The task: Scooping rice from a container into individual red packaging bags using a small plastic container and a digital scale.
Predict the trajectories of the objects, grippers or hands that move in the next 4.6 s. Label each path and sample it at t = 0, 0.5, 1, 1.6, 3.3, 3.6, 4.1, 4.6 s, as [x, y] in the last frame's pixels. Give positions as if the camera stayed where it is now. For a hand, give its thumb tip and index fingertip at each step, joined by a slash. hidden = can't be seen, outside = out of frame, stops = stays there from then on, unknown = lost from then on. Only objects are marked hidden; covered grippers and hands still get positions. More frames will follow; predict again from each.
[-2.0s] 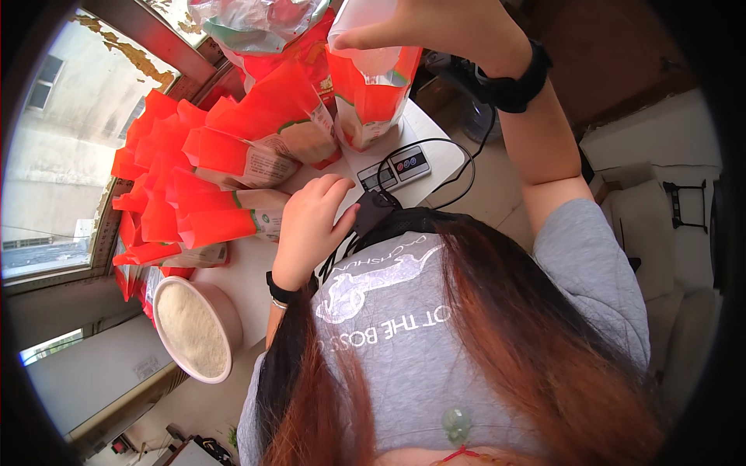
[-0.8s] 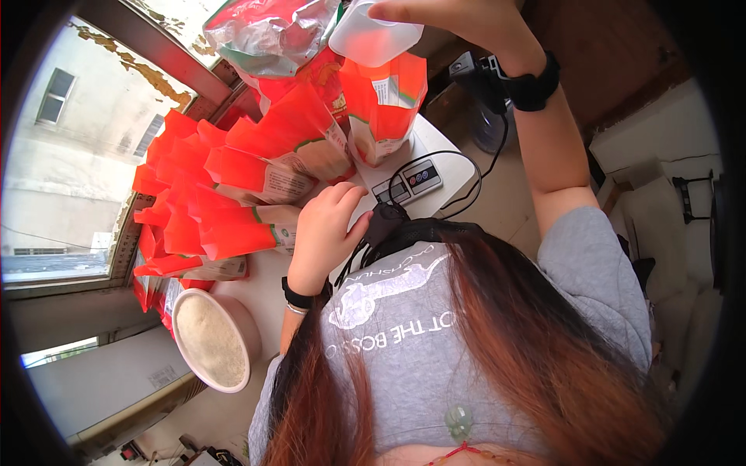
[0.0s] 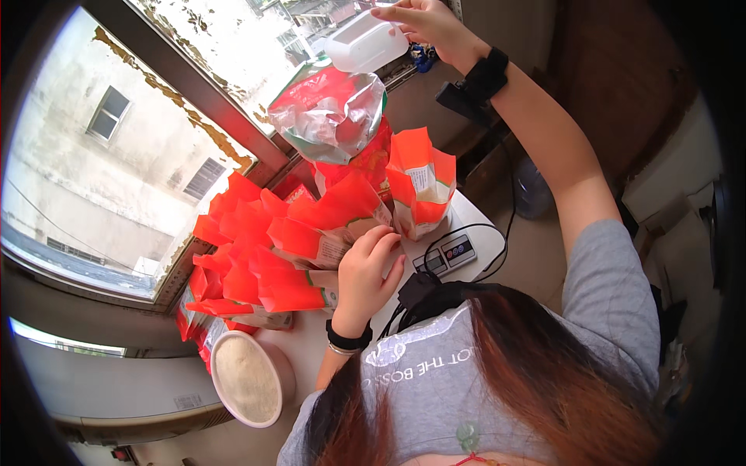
small translucent plastic container: [366, 42] hidden hidden hidden hidden [357, 73] [400, 90] [425, 138]
red rice packaging bag: [421, 183] [421, 183] [421, 183] [421, 183] [421, 183] [421, 183] [421, 183] [427, 200]
left hand: [402, 257]/[397, 236] [408, 268]/[406, 250] [392, 276]/[389, 260] [390, 267]/[385, 251] [391, 253]/[389, 237] [392, 256]/[388, 239] [425, 223]/[424, 179] [407, 208]/[400, 187]
right hand: [374, 13]/[384, 19] [405, 23]/[397, 22] [326, 66]/[332, 45] [329, 118]/[324, 116] [325, 70]/[336, 72] [358, 47]/[369, 58] [416, 51]/[407, 72] [418, 109]/[426, 105]

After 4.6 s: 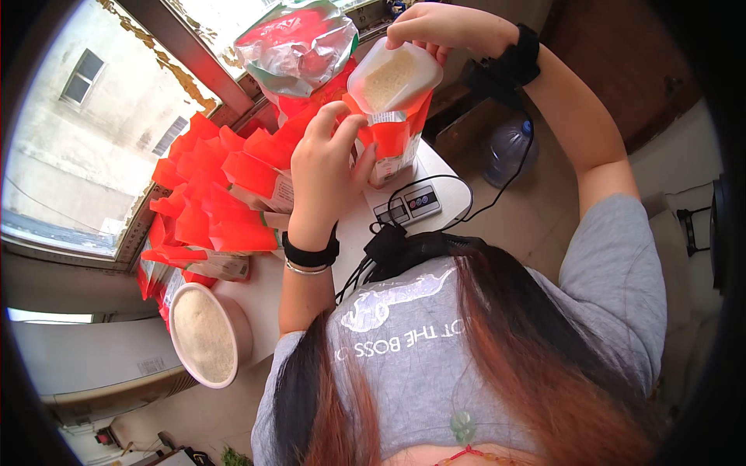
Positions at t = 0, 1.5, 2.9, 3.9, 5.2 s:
small translucent plastic container: [394, 77] [385, 97] [389, 107] [392, 106] [386, 100]
left hand: [369, 146]/[363, 123] [383, 243]/[375, 232] [385, 260]/[373, 228] [388, 255]/[374, 223] [384, 262]/[363, 241]
right hand: [388, 45]/[399, 47] [379, 54]/[397, 47] [382, 62]/[396, 50] [371, 84]/[399, 61] [399, 105]/[368, 70]

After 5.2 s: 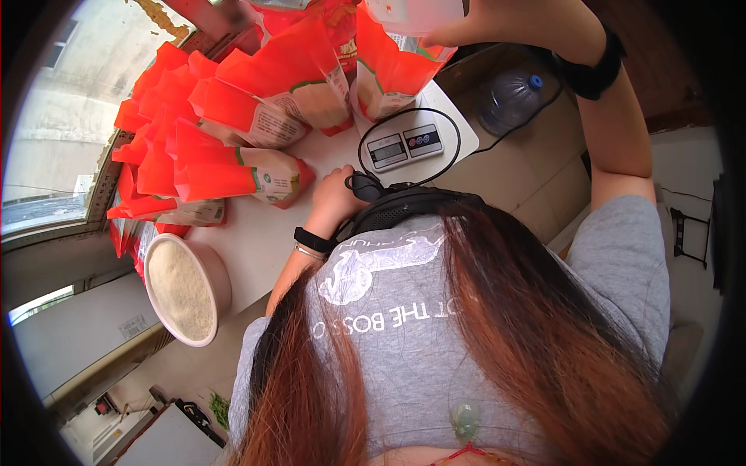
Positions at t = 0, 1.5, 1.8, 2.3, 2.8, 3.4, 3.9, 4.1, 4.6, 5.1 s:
small translucent plastic container: [414, 14] [360, 161] [319, 140] [336, 145] [337, 147] hidden hidden hidden hidden hidden
red rice packaging bag: [394, 68] [394, 68] [394, 68] [394, 68] [400, 45] [404, 58] [421, 107] [422, 100] [399, 104] [401, 94]
left hand: [375, 203]/[352, 179] [369, 181]/[338, 133] [338, 159]/[304, 144] [345, 165]/[314, 150] [337, 173]/[312, 158] [367, 133]/[352, 110] [388, 124]/[361, 84] [390, 125]/[366, 92] [382, 116]/[371, 101] [370, 122]/[353, 95]
right hand: [429, 23]/outside [393, 149]/[385, 128] [408, 147]/[409, 130] [433, 95]/[434, 64] [404, 115]/[387, 65] [391, 118]/[385, 75] [390, 117]/[386, 89] [393, 114]/[388, 90] [388, 116]/[388, 98] [401, 85]/[387, 83]

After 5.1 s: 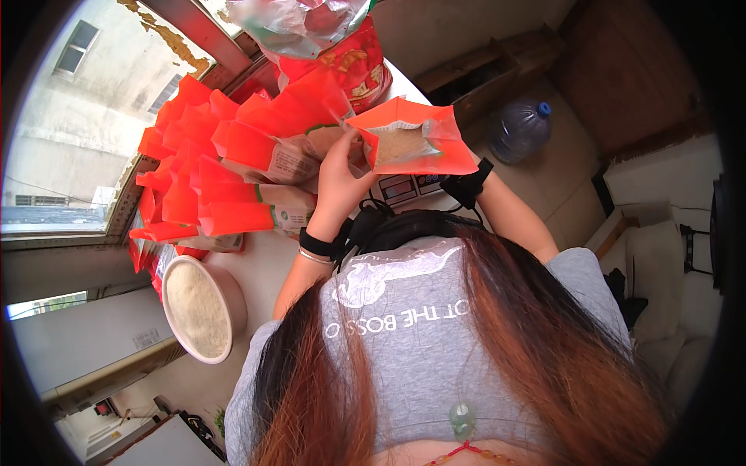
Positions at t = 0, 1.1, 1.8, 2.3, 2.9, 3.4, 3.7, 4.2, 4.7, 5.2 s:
red rice packaging bag: [408, 140] [399, 105] [396, 102] [398, 101] [399, 104] [399, 104] [396, 105] [392, 100] [391, 108] [327, 233]
left hand: [381, 163]/[365, 136] [355, 207]/[347, 196] [354, 215]/[348, 206] [363, 227]/[356, 223] [357, 222]/[347, 209] [360, 213]/[350, 203] [362, 214]/[354, 202] [360, 212]/[351, 204] [362, 207]/[354, 194] [374, 223]/[302, 165]
right hand: [411, 126]/[398, 123] [414, 99]/[422, 87] [408, 92]/[413, 86] [411, 106]/[419, 85] [425, 123]/[445, 59] [428, 119]/[445, 69] [412, 95]/[417, 77] [425, 65]/[424, 56] [428, 74]/[425, 63] [400, 196]/[364, 151]

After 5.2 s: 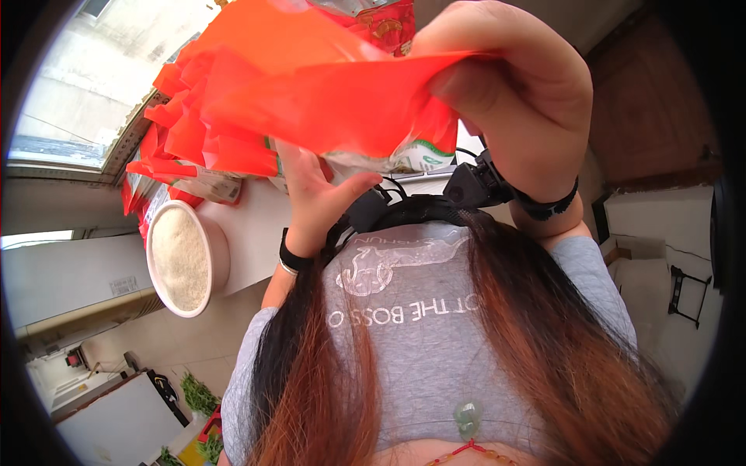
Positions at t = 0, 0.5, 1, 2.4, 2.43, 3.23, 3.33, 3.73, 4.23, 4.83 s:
red rice packaging bag: [344, 103] [237, 192] [179, 248] [294, 206] [294, 206] [294, 206] [294, 206] hidden hidden hidden
left hand: [376, 177]/[314, 111] [237, 202]/[234, 194] [179, 264]/[172, 264] [375, 224]/[359, 195] [376, 224]/[361, 194] [399, 228]/[404, 185] [403, 229]/[410, 185] [458, 218]/[475, 172] [460, 243]/[494, 203] [459, 265]/[491, 236]
right hand: [418, 107]/[391, 56] [394, 121]/[374, 99] [382, 158]/[380, 152] [496, 193]/[497, 187] [501, 195]/[502, 189] [480, 278]/[481, 265] [472, 286]/[473, 270] [464, 323]/[462, 308] [471, 265]/[479, 255] [493, 309]/[488, 298]

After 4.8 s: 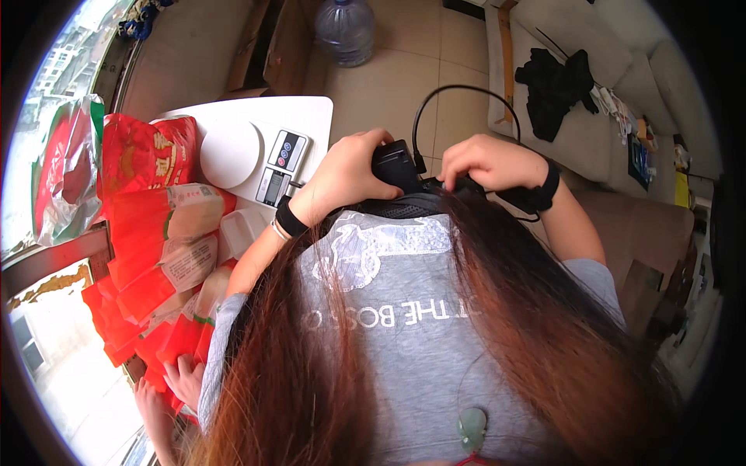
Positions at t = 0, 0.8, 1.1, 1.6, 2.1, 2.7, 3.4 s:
left hand: [395, 192]/[389, 140] [385, 190]/[386, 185] [388, 196]/[389, 193] [387, 176]/[384, 174] [364, 195]/[362, 189] [363, 222]/[359, 215] [360, 265]/[356, 264]
right hand: [463, 183]/[449, 180] [434, 209]/[407, 171] [434, 210]/[401, 170] [428, 203]/[406, 171] [413, 202]/[390, 189] [402, 214]/[386, 202] [390, 249]/[377, 239]

